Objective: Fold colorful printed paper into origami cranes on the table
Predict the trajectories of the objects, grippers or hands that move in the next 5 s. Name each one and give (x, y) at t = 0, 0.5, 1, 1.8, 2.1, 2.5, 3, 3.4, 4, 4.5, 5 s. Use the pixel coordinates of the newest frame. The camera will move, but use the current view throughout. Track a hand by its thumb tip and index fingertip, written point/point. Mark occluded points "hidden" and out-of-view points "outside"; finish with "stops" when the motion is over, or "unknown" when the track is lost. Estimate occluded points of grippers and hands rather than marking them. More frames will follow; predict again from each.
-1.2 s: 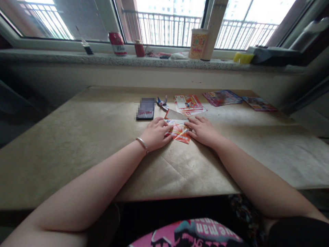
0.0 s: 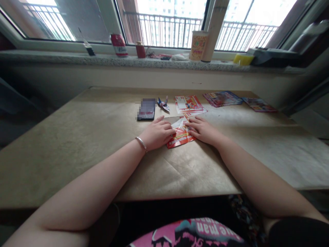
partly folded colorful printed paper: (179, 132) (177, 132) (178, 129) (178, 128) (179, 127) (178, 127) (177, 126) (177, 122) stops
left hand: (173, 136)/(176, 135) (170, 134)/(171, 128) (175, 142)/(181, 135) (175, 139)/(176, 141) (172, 134)/(172, 135) (169, 131)/(167, 134) (168, 129)/(165, 130) (171, 133)/(173, 131) (170, 131)/(171, 129) stops
right hand: (189, 131)/(185, 124) (187, 136)/(182, 133) (188, 138)/(184, 134) (190, 138)/(187, 138) (190, 135)/(188, 135) (187, 135)/(185, 134) (185, 134)/(183, 135) (187, 131)/(184, 131) stops

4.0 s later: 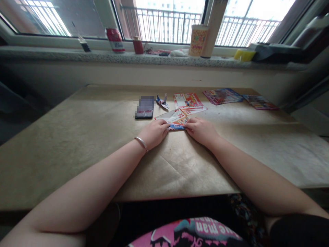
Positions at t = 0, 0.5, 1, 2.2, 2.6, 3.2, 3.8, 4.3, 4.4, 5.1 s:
left hand: (169, 129)/(170, 127) (168, 129)/(169, 128) (169, 130)/(169, 127) (176, 136)/(176, 126) (178, 138)/(179, 127) (178, 138)/(179, 127) (178, 138)/(179, 128) (177, 138)/(179, 127) (176, 138)/(180, 127) (169, 136)/(176, 132)
right hand: (186, 128)/(184, 129) (186, 128)/(183, 128) (186, 129)/(183, 128) (189, 129)/(185, 130) (193, 128)/(187, 129) (197, 128)/(191, 130) (205, 126)/(200, 130) (191, 130)/(185, 131) (191, 130)/(185, 132) (188, 130)/(183, 132)

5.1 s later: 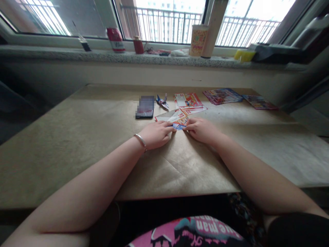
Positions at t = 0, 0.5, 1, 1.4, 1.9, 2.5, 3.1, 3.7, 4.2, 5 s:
left hand: (169, 135)/(176, 132) (160, 132)/(163, 135) (169, 131)/(169, 127) (168, 128)/(164, 131) (176, 131)/(173, 131) (172, 129)/(169, 131) (170, 127)/(168, 129) (176, 131)/(173, 132) (173, 129)/(170, 130) (172, 130)/(174, 128)
right hand: (188, 130)/(183, 131) (188, 129)/(183, 131) (186, 130)/(183, 130) (183, 130)/(181, 130) (181, 131)/(179, 132) (191, 130)/(190, 130) (200, 123)/(198, 123) (182, 132)/(182, 134) (192, 130)/(193, 131) (188, 134)/(190, 134)

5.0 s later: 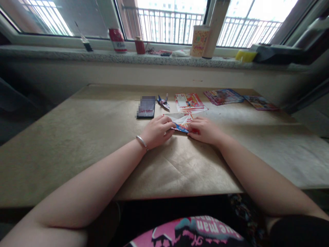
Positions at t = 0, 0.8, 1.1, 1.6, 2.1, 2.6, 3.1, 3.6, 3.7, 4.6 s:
partly folded colorful printed paper: (181, 124) (180, 126) (178, 124) (180, 124) (181, 124) (185, 127) stops
left hand: (174, 130)/(175, 128) (173, 132)/(175, 129) (174, 134)/(173, 124) (173, 134)/(176, 129) (173, 134)/(173, 133) (174, 133)/(174, 135) (175, 138)/(181, 137) (174, 136)/(178, 135) (173, 135)/(178, 132) (178, 138)/(184, 134)
right hand: (189, 134)/(191, 134) (191, 131)/(186, 130) (187, 135)/(181, 135) (189, 137)/(183, 131) (194, 135)/(188, 134) (194, 134)/(192, 136) (190, 132)/(190, 134) (190, 128)/(191, 130) (191, 128)/(192, 129) (187, 130)/(187, 130)

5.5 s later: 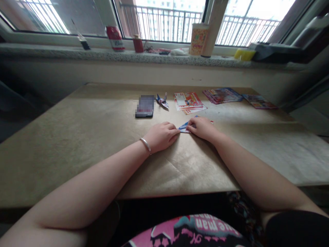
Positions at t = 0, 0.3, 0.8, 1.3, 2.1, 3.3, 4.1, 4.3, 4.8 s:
partly folded colorful printed paper: (186, 127) (186, 127) (190, 125) (186, 127) (185, 127) (183, 128) (181, 121) stops
left hand: (178, 136)/(179, 134) (177, 136)/(179, 135) (176, 138)/(180, 134) (176, 135)/(176, 135) (177, 135)/(176, 135) (171, 133)/(175, 131) (173, 139)/(178, 135) stops
right hand: (187, 127)/(189, 128) (187, 127)/(189, 128) (181, 129)/(184, 129) (184, 127)/(186, 128) (184, 128)/(186, 128) (184, 128)/(186, 129) (183, 129)/(180, 130) stops

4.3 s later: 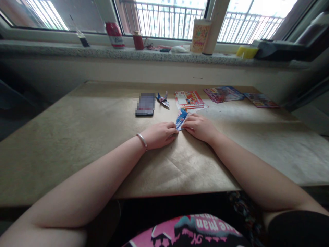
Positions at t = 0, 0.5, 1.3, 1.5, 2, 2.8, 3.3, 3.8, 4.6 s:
right hand: (185, 128)/(181, 129) (186, 127)/(181, 130) (185, 130)/(180, 135) (184, 128)/(179, 133) (183, 130)/(177, 131) (184, 129)/(179, 131) (187, 126)/(181, 127) (193, 122)/(185, 124) (198, 118)/(192, 115)

